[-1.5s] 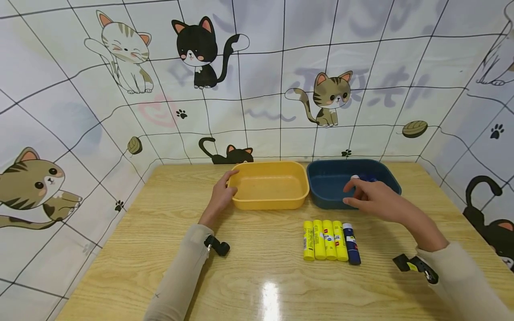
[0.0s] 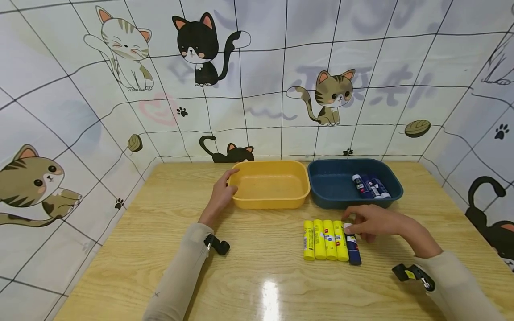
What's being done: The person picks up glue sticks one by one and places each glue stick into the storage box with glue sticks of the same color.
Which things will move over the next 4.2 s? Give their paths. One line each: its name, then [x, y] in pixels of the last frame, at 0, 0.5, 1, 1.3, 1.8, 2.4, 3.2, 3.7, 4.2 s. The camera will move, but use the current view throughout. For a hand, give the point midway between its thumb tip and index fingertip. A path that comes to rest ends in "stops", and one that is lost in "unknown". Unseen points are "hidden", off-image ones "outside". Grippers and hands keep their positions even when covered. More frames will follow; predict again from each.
dark blue glue stick: [353, 244] [354, 244] [361, 245] [365, 246] [367, 245] [365, 238] [362, 224] [362, 220] [358, 200]
right hand: [347, 229] [348, 229] [358, 230] [358, 233] [361, 237] [359, 230] [356, 217] [357, 212] [353, 194]

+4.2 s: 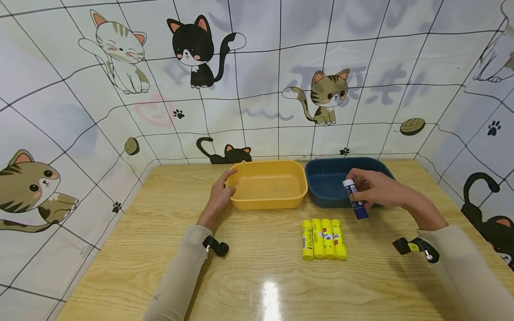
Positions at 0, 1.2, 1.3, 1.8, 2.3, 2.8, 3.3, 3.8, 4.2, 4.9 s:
dark blue glue stick: [355, 199] [348, 175] [348, 176] [346, 182] stops
right hand: [350, 192] [345, 169] [345, 170] [344, 177] [343, 178] [344, 176] [342, 173] [341, 178] [341, 198] [339, 226]

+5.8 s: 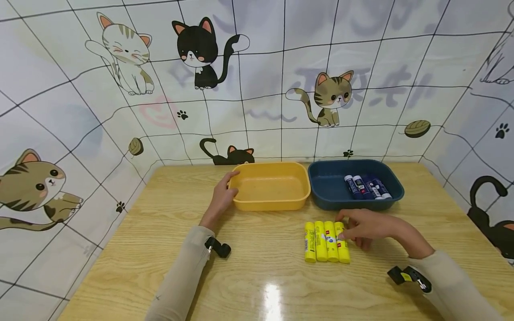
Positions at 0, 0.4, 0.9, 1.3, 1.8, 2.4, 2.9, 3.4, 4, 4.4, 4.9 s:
yellow glue stick: [342, 243] [344, 243] [351, 243] [352, 243] [353, 240] [351, 229] [348, 226] [347, 222] [333, 207] [324, 200] [311, 186]
right hand: [340, 233] [342, 233] [347, 233] [346, 236] [347, 235] [346, 224] [344, 220] [342, 216] [328, 201] [320, 192] [308, 179]

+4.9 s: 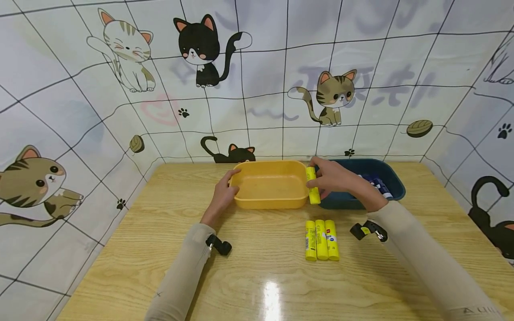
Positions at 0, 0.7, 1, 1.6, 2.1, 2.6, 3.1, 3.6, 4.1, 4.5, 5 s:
yellow glue stick: [313, 185] [298, 173] [294, 176] [292, 184] stops
right hand: [310, 178] [296, 168] [292, 170] [292, 177] [292, 180] [291, 179] [291, 171] [295, 167] [308, 180] [317, 193] [326, 209]

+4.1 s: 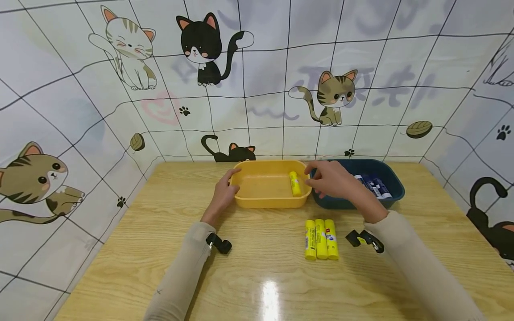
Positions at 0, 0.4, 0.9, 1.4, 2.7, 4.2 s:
yellow glue stick: [332, 239] [332, 239] [332, 239] [332, 239] [337, 240] [342, 236]
right hand: [308, 179] [317, 193] [326, 208] [330, 217] [337, 226] [336, 228]

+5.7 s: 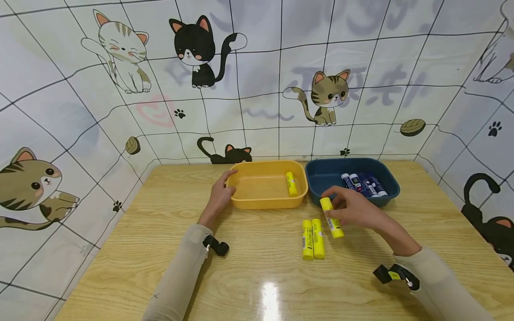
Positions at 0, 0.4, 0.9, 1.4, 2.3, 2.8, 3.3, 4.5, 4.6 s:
yellow glue stick: [332, 218] [326, 210] [315, 200] [305, 186] [291, 170] [283, 168] [281, 174] [278, 185] [278, 185]
right hand: [326, 207] [322, 198] [311, 188] [303, 175] [289, 160] [282, 159] [280, 166] [277, 176] [276, 177]

